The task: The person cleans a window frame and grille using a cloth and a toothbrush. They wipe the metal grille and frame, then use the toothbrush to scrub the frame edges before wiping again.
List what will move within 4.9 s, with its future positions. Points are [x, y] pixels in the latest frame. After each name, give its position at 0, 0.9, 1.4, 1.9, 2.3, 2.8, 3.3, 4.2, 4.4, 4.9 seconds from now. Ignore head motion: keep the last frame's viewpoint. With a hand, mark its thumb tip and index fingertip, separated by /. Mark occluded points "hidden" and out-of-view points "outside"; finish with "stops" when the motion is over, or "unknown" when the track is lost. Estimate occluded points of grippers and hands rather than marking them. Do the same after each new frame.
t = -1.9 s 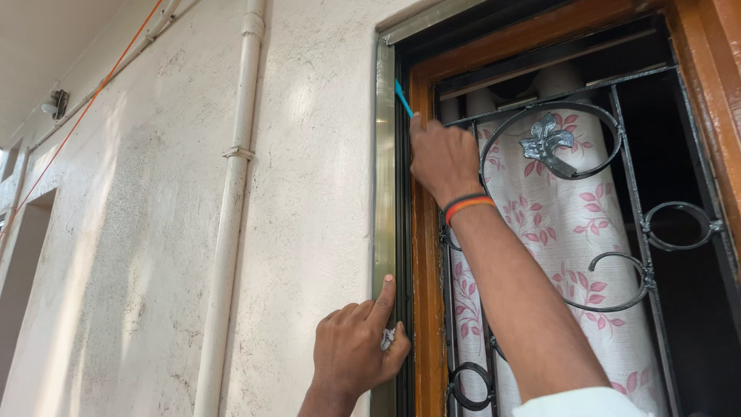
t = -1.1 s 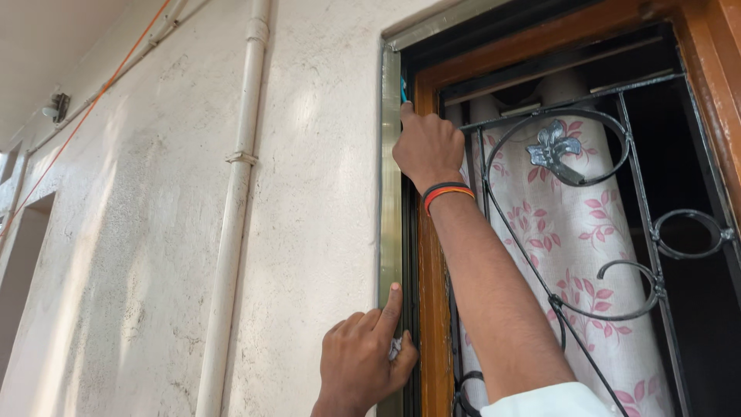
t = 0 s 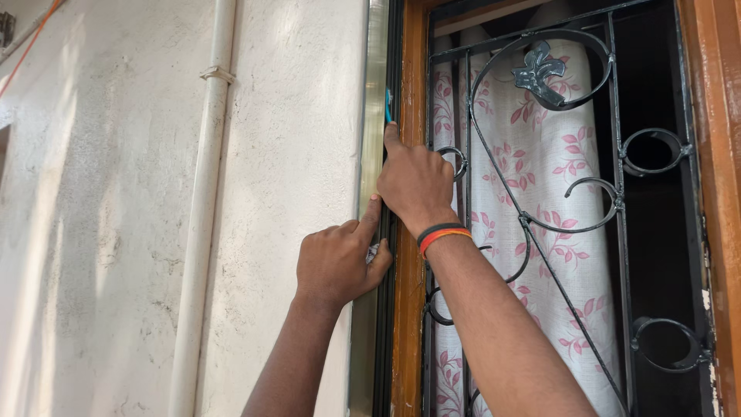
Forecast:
blue toothbrush: [389, 117] [396, 247] [384, 373] [398, 295] [395, 214] [396, 134] [386, 52] [386, 51] [392, 80] [399, 134]
small white cloth: [372, 253] [364, 272] hidden hidden hidden hidden [371, 202] hidden hidden hidden
left hand: [381, 243]/[372, 197] [372, 255]/[368, 218] [372, 276]/[362, 239] [378, 235]/[368, 238] [381, 222]/[362, 234] [374, 214]/[349, 226] [386, 189]/[356, 193] [375, 183]/[354, 188] [380, 191]/[358, 198] [392, 205]/[365, 218]
right hand: [394, 162]/[393, 125] [407, 304]/[402, 256] outside/[394, 377] [406, 353]/[404, 300] [397, 265]/[401, 224] [403, 182]/[400, 140] [393, 83]/[389, 54] [396, 87]/[390, 55] [402, 121]/[396, 87] [407, 187]/[403, 140]

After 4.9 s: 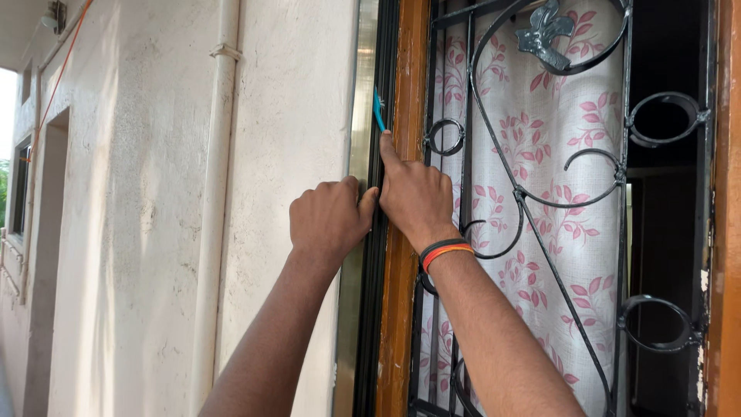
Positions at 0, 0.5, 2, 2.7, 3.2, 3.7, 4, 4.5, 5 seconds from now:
blue toothbrush: [382, 126] [376, 189] [361, 355] [357, 363] [346, 391] [345, 398] [346, 401] [346, 411] outside
right hand: [391, 177]/[386, 132] [393, 238]/[382, 195] [363, 405]/[369, 355] outside/[366, 367] outside/[352, 396] outside/[351, 410] outside/[350, 408] outside outside

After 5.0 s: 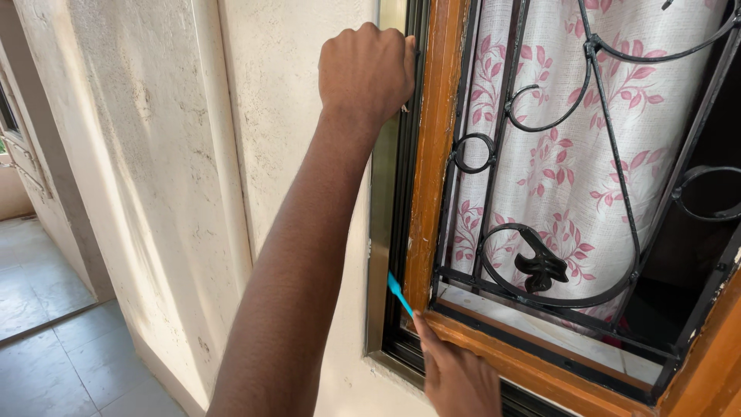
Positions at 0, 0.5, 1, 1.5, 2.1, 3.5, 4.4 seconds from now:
blue toothbrush: [409, 308] [421, 302] [417, 351] [422, 324] [446, 261] [431, 85] [434, 142]
small white cloth: [404, 108] [407, 104] [407, 104] [407, 115] [386, 80] [389, 75] [395, 66]
left hand: [413, 40]/[379, 67] [414, 37]/[383, 61] [414, 38]/[384, 64] [413, 47]/[389, 58] [385, 64]/[377, 59] [391, 61]/[380, 43] [398, 54]/[386, 34]
right hand: [429, 350]/[420, 308] [461, 338]/[433, 300] [463, 372]/[432, 344] [471, 349]/[433, 316] [498, 284]/[455, 249] [439, 141]/[440, 89] [435, 191]/[441, 145]

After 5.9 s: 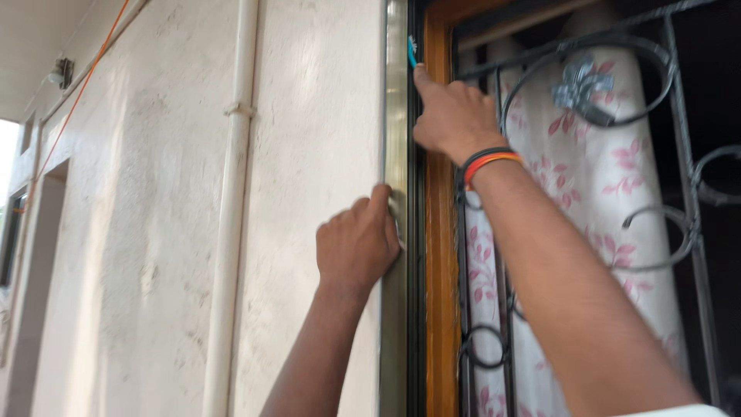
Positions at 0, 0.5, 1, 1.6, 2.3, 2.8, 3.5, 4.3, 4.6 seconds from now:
blue toothbrush: [415, 64] [422, 300] outside outside outside outside [423, 297] [428, 175] [417, 63]
small white cloth: [396, 228] [393, 239] [397, 256] [393, 254] [395, 254] [396, 255] [399, 249] [399, 205] [398, 210]
left hand: [385, 210]/[381, 196] [383, 218]/[380, 179] [385, 226]/[382, 187] [381, 226]/[377, 184] [384, 229]/[379, 187] [384, 226]/[380, 185] [387, 223]/[384, 186] [386, 185]/[389, 158] [387, 191]/[389, 157]
right hand: [436, 123]/[423, 63] [436, 364]/[426, 286] outside outside outside outside [415, 314]/[428, 310] [422, 182]/[438, 183] [414, 73]/[424, 70]

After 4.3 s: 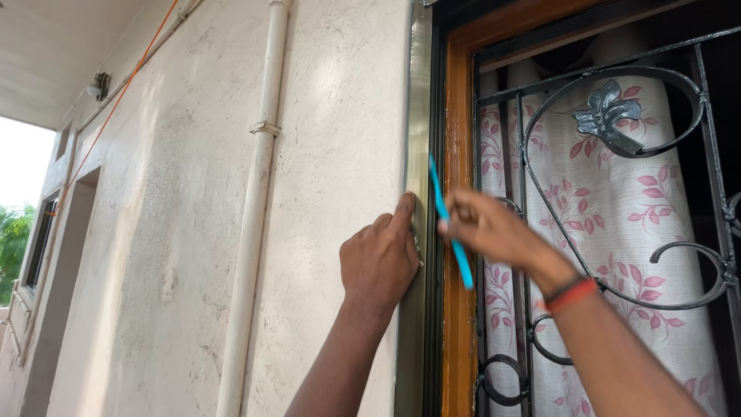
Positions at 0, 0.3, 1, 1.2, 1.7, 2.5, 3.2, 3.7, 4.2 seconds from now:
blue toothbrush: [446, 218] [434, 108] [443, 104] [444, 159] [474, 178] [450, 139] [447, 66] [457, 171] [459, 63]
right hand: [440, 225]/[457, 226] [432, 117]/[441, 114] [436, 108]/[445, 111] [437, 164]/[448, 165] [468, 197]/[481, 156] [453, 179]/[449, 143] [454, 94]/[452, 68] [476, 211]/[461, 171] [480, 87]/[463, 65]

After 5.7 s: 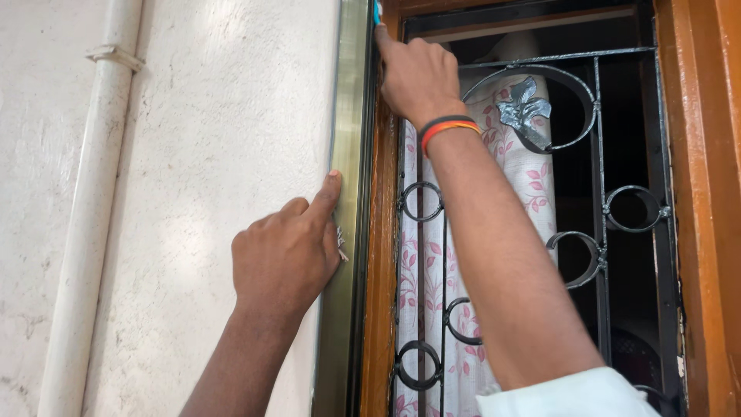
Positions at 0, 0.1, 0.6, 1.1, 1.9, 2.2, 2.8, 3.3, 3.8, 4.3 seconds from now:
blue toothbrush: [377, 21] [382, 43] [391, 265] [388, 259] [377, 366] outside [369, 406] [362, 351] outside outside
small white cloth: [340, 241] [342, 243] [337, 259] [335, 279] [332, 318] [330, 320] [322, 321] [319, 327] [313, 329] [311, 332]
left hand: [327, 223]/[332, 178] [324, 221]/[330, 178] [324, 236]/[324, 187] [315, 253]/[322, 204] [313, 285]/[321, 235] [310, 287]/[318, 238] [297, 291]/[310, 243] [292, 298]/[309, 250] [291, 300]/[304, 253] [292, 301]/[302, 260]
right hand: [399, 68]/[383, 23] [401, 88]/[387, 50] [425, 308]/[397, 258] [413, 312]/[399, 257] outside/[388, 371] outside outside/[377, 402] [371, 412]/[370, 347] outside outside

